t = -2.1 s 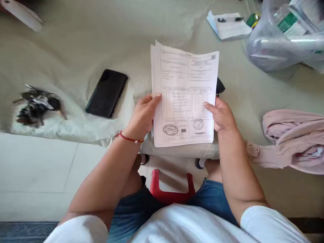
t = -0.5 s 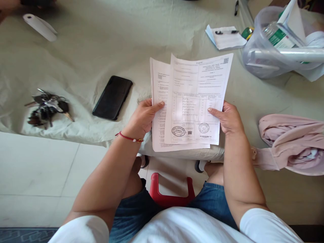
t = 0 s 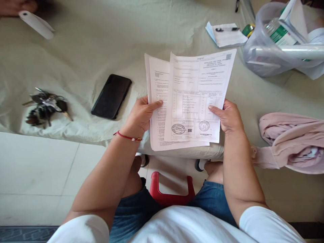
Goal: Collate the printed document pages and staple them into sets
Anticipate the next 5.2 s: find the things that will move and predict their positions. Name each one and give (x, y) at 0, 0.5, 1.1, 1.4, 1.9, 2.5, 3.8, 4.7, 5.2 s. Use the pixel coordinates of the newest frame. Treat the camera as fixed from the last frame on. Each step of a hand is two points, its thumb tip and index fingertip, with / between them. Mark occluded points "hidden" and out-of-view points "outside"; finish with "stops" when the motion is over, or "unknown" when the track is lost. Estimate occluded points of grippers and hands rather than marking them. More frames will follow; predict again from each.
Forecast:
stamped form page: (198, 99) (199, 98) (221, 84) (242, 72) (216, 95) (223, 97) (201, 108) (204, 101) (204, 104)
stack of printed pages: (162, 105) (163, 105) (171, 105) (174, 105) (167, 104) (171, 104) (164, 105) (163, 110) (163, 109)
left hand: (168, 101)/(166, 98) (168, 104)/(166, 98) (169, 104)/(165, 98) (168, 105)/(163, 99) (168, 106)/(163, 99) (168, 106)/(164, 98) (169, 106)/(164, 98) (164, 100)/(149, 85) (162, 106)/(157, 98)
right hand: (206, 107)/(210, 99) (207, 106)/(210, 99) (219, 100)/(225, 93) (235, 97)/(244, 90) (219, 105)/(223, 98) (226, 106)/(230, 99) (207, 111)/(209, 105) (210, 107)/(214, 100) (210, 109)/(221, 98)

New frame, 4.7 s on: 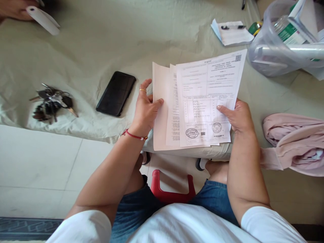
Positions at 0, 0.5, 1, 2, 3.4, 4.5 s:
stamped form page: (209, 100) (207, 104) (235, 89) (204, 105) (216, 107) (216, 107)
stack of printed pages: (167, 108) (167, 107) (174, 107) (170, 110) (163, 105) (154, 109)
left hand: (168, 98)/(154, 82) (167, 104)/(161, 96) (168, 104)/(159, 94) (176, 101)/(173, 101) (142, 74)/(148, 79) (142, 82)/(141, 90)
right hand: (214, 107)/(218, 100) (214, 108)/(225, 97) (231, 101)/(238, 94) (211, 108)/(216, 97) (213, 111)/(215, 107) (226, 106)/(227, 100)

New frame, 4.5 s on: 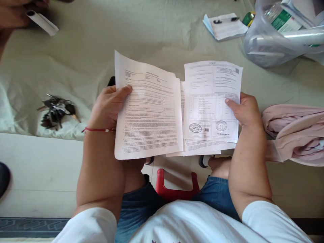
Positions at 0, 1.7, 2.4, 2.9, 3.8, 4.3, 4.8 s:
stamped form page: (212, 103) (268, 66) (270, 66) (220, 89) (208, 105) (207, 102) (212, 101)
stack of printed pages: (150, 109) (185, 118) (185, 117) (172, 118) (169, 117) (170, 116) (175, 114)
left hand: (135, 84)/(136, 92) (169, 102)/(170, 97) (169, 102)/(169, 98) (169, 102)/(167, 96) (178, 98)/(172, 94) (175, 93)/(172, 92) (180, 95)/(174, 94)
right hand: (222, 101)/(223, 95) (270, 95)/(279, 84) (271, 94)/(280, 84) (224, 96)/(226, 90) (214, 104)/(218, 99) (213, 103)/(217, 96) (215, 102)/(221, 93)

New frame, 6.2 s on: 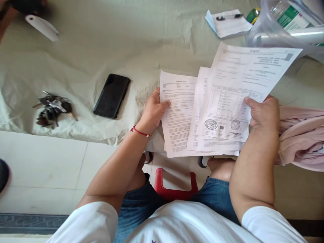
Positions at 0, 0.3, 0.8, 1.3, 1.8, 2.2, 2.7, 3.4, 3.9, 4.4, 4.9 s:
stamped form page: (240, 91) (243, 90) (242, 88) (238, 90) (233, 95) (221, 95) (210, 94) (228, 89) (227, 89) (220, 89) (219, 88)
stack of printed pages: (180, 116) (180, 116) (178, 118) (177, 119) (180, 117) (176, 119) (174, 122) (180, 118) (180, 118) (175, 124) (175, 125)
left hand: (172, 102)/(170, 92) (171, 101)/(168, 92) (164, 99)/(165, 97) (160, 99)/(159, 103) (170, 94)/(169, 97) (173, 95)/(171, 93) (172, 101)/(171, 98) (169, 103)/(171, 98) (168, 106)/(175, 105) (173, 100)/(174, 105) (173, 100)/(174, 104)
right hand: (243, 100)/(248, 94) (244, 99)/(248, 92) (243, 99)/(248, 93) (242, 101)/(247, 93) (235, 101)/(242, 94) (225, 101)/(231, 94) (217, 100)/(221, 93) (236, 98)/(239, 89) (236, 98)/(239, 88) (228, 97)/(232, 89) (225, 96)/(231, 89)

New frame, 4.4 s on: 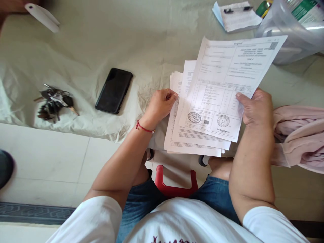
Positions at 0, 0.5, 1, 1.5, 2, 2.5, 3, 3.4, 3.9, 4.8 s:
stamped form page: (225, 86) (224, 85) (225, 87) (216, 96) (224, 93) (249, 70) (233, 82) (210, 101) (205, 103) (201, 107)
stack of printed pages: (177, 122) (177, 123) (178, 121) (177, 122) (183, 116) (193, 113) (188, 115) (185, 119) (192, 116) (196, 113)
left hand: (175, 97)/(177, 101) (176, 97)/(176, 101) (176, 94)/(177, 99) (174, 96)/(176, 98) (174, 98)/(175, 99) (174, 99)/(175, 100) (174, 99)/(174, 100) (174, 99)/(174, 100) (174, 99)/(173, 96) (174, 102)/(172, 92)
right hand: (233, 95)/(238, 87) (231, 94)/(237, 86) (233, 93)/(238, 86) (224, 98)/(229, 91) (243, 91)/(248, 90) (263, 90)/(270, 91) (251, 89)/(257, 88) (231, 88)/(235, 93) (226, 88)/(228, 94) (219, 95)/(222, 98)

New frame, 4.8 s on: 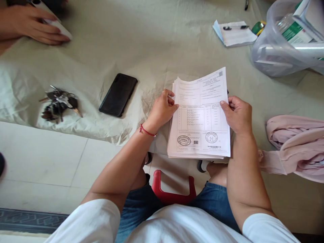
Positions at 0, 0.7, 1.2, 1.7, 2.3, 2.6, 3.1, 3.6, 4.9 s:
stamped form page: (201, 113) (200, 116) (199, 117) (200, 118) (221, 76) (257, 33) (233, 130) (208, 68) (195, 134)
stack of printed pages: (196, 119) (197, 119) (197, 119) (197, 119) (218, 76) (248, 34) (233, 126) (205, 67) (195, 134)
left hand: (176, 107)/(174, 98) (175, 107)/(174, 98) (175, 106)/(174, 98) (175, 107)/(175, 99) (188, 96)/(181, 88) (185, 110)/(177, 102) (189, 123)/(189, 111) (185, 98)/(184, 96) (186, 107)/(187, 112)
right hand: (218, 102)/(221, 106) (214, 107)/(218, 111) (215, 109)/(219, 114) (217, 109)/(222, 111) (233, 96)/(234, 87) (258, 99)/(263, 81) (222, 114)/(208, 109) (214, 102)/(207, 98) (223, 105)/(230, 91)

